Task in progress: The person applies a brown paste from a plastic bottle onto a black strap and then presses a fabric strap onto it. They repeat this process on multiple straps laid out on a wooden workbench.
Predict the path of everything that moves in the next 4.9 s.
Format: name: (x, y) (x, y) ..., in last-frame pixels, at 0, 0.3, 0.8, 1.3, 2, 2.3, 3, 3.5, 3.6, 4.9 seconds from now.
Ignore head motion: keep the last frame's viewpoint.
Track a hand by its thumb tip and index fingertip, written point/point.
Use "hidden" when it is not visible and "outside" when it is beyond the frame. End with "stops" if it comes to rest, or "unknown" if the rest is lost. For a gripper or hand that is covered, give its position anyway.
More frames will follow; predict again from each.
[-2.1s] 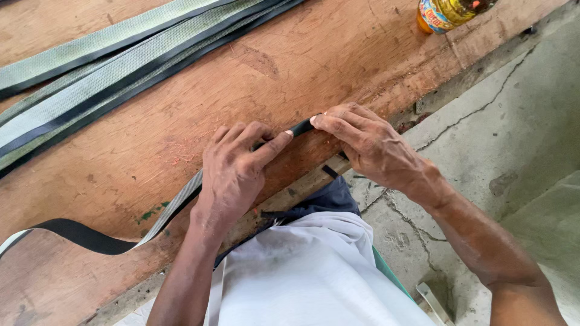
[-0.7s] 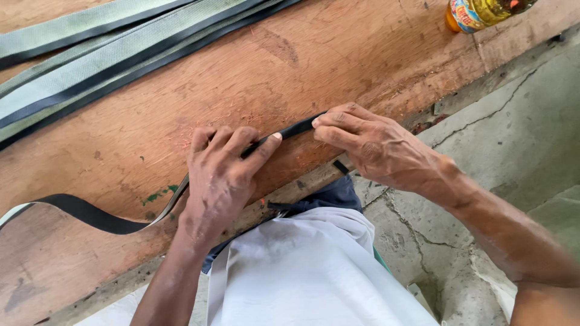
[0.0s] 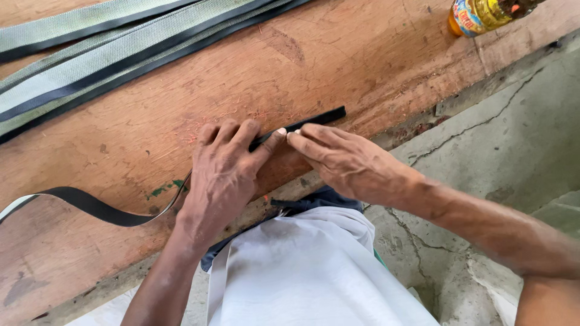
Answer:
black strap with pale woven backing: (257, 142) (229, 153) (225, 156) (226, 154) (213, 161) (217, 160) (187, 168) (189, 167) (187, 166) (162, 172)
left hand: (248, 162)/(277, 135) (219, 165)/(253, 146) (220, 167)/(250, 146) (225, 162)/(252, 145) (209, 174)/(231, 157) (212, 177)/(232, 157) (177, 178)/(210, 161) (180, 182)/(209, 161) (175, 183)/(208, 162) (158, 181)/(183, 170)
right hand: (320, 161)/(295, 136) (326, 159)/(304, 150) (321, 158)/(292, 147) (299, 159)/(274, 144) (299, 165)/(268, 153) (299, 165)/(258, 153) (278, 169)/(242, 154) (276, 192)/(231, 158) (265, 172)/(233, 156) (239, 183)/(205, 156)

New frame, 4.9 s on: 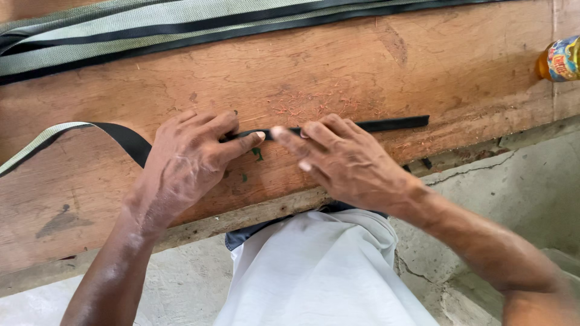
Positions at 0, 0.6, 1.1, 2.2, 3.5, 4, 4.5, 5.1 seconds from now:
black strap with pale woven backing: (237, 137) (280, 128) (372, 119) (376, 116) (351, 118) (341, 119) (325, 119) (316, 120)
plastic glue bottle with yellow label: (562, 60) (562, 60) outside (521, 19) stops
left hand: (231, 144)/(260, 140) (256, 140)/(272, 118) (340, 132)/(367, 114) (323, 130)/(365, 122) (296, 140)/(335, 125) (298, 134)/(332, 125) (272, 138)/(309, 128) (274, 136)/(307, 128)
right hand: (304, 166)/(281, 132) (415, 134)/(430, 120) (562, 64)/outside (407, 127)/(401, 111) (387, 143)/(376, 125) (362, 150)/(350, 126) (369, 148)/(353, 130) (344, 154)/(330, 127)

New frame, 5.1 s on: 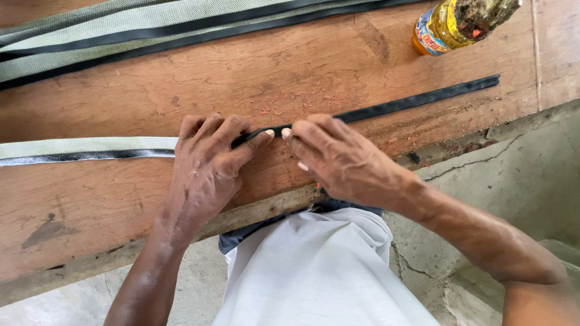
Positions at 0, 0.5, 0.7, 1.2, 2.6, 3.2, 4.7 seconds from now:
black strap with pale woven backing: (276, 130) (267, 135) (264, 134) (258, 138) (230, 145) (369, 127) (353, 128)
left hand: (235, 148)/(267, 139) (224, 149)/(250, 137) (216, 160)/(245, 143) (219, 158)/(244, 146) (191, 157)/(223, 154) (334, 144)/(357, 127) (313, 152)/(344, 131)
right hand: (308, 161)/(291, 136) (307, 172)/(302, 159) (310, 166)/(296, 152) (298, 165)/(274, 144) (258, 174)/(236, 136) (543, 93)/(574, 68) (371, 165)/(369, 153)

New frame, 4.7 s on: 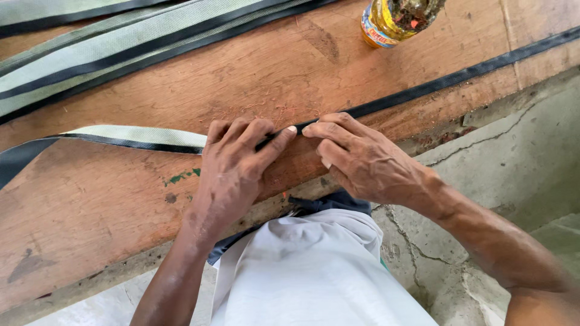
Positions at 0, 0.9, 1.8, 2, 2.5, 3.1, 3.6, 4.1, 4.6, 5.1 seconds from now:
black strap with pale woven backing: (301, 127) (278, 129) (257, 135) (257, 135) (245, 138) (238, 141) (227, 142) (220, 148) (209, 152) (201, 152)
left hand: (264, 156)/(288, 131) (239, 156)/(268, 137) (224, 160)/(247, 143) (231, 160)/(248, 143) (199, 158)/(224, 148) (210, 167)/(228, 146) (182, 168)/(203, 153) (191, 176)/(206, 154) (163, 170)/(189, 154) (165, 182)/(181, 160)
right hand: (326, 161)/(321, 150) (306, 156)/(286, 136) (299, 157)/(270, 135) (298, 159)/(266, 135) (287, 166)/(274, 152) (282, 164)/(251, 137) (274, 168)/(250, 152) (270, 171)/(234, 147) (260, 176)/(228, 160) (251, 175)/(215, 156)

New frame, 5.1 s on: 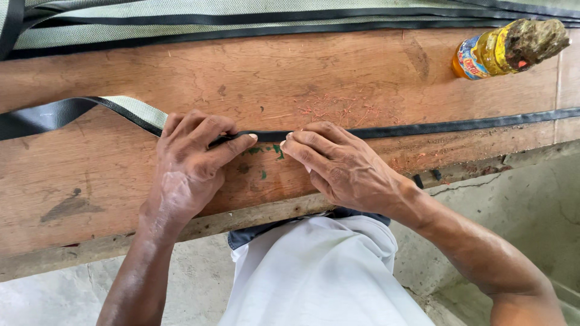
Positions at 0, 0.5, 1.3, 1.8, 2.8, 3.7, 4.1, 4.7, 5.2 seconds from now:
black strap with pale woven backing: (270, 136) (266, 137) (430, 134) (411, 133) (388, 131) (370, 132) (364, 131) (353, 130) (339, 126)
left hand: (225, 157)/(250, 140) (218, 145)/(245, 141) (376, 152)/(415, 132) (357, 151)/(399, 136) (328, 146)/(370, 137) (324, 144)/(361, 132) (310, 147)/(344, 137) (319, 146)/(345, 135) (285, 134)/(321, 133)
right hand: (309, 170)/(284, 143) (307, 164)/(290, 131) (463, 154)/(460, 137) (436, 155)/(432, 134) (417, 164)/(408, 148) (388, 168)/(385, 154) (396, 163)/(386, 144) (378, 161)/(363, 134) (383, 162)/(364, 147)

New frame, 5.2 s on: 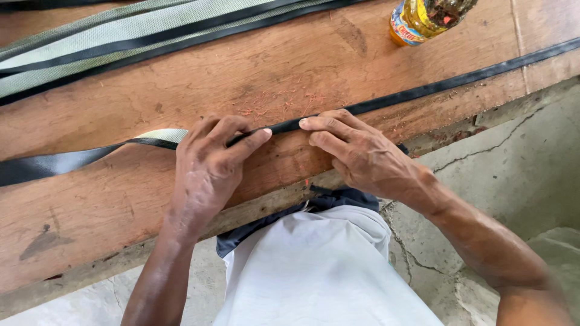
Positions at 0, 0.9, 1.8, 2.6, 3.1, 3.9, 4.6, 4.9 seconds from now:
black strap with pale woven backing: (285, 126) (277, 133) (263, 136) (342, 125) (367, 121) (356, 121) (336, 124) (336, 125)
left hand: (235, 142)/(268, 135) (246, 153)/(266, 141) (230, 156)/(257, 141) (307, 141)/(326, 128) (316, 142)/(350, 129) (315, 143)/(348, 126) (288, 146)/(319, 132) (285, 148)/(318, 133)
right hand: (337, 153)/(314, 142) (309, 153)/(287, 132) (295, 163)/(273, 127) (527, 82)/(553, 64) (399, 136)/(386, 119) (376, 153)/(360, 127) (372, 155)/(362, 142) (370, 153)/(357, 140)

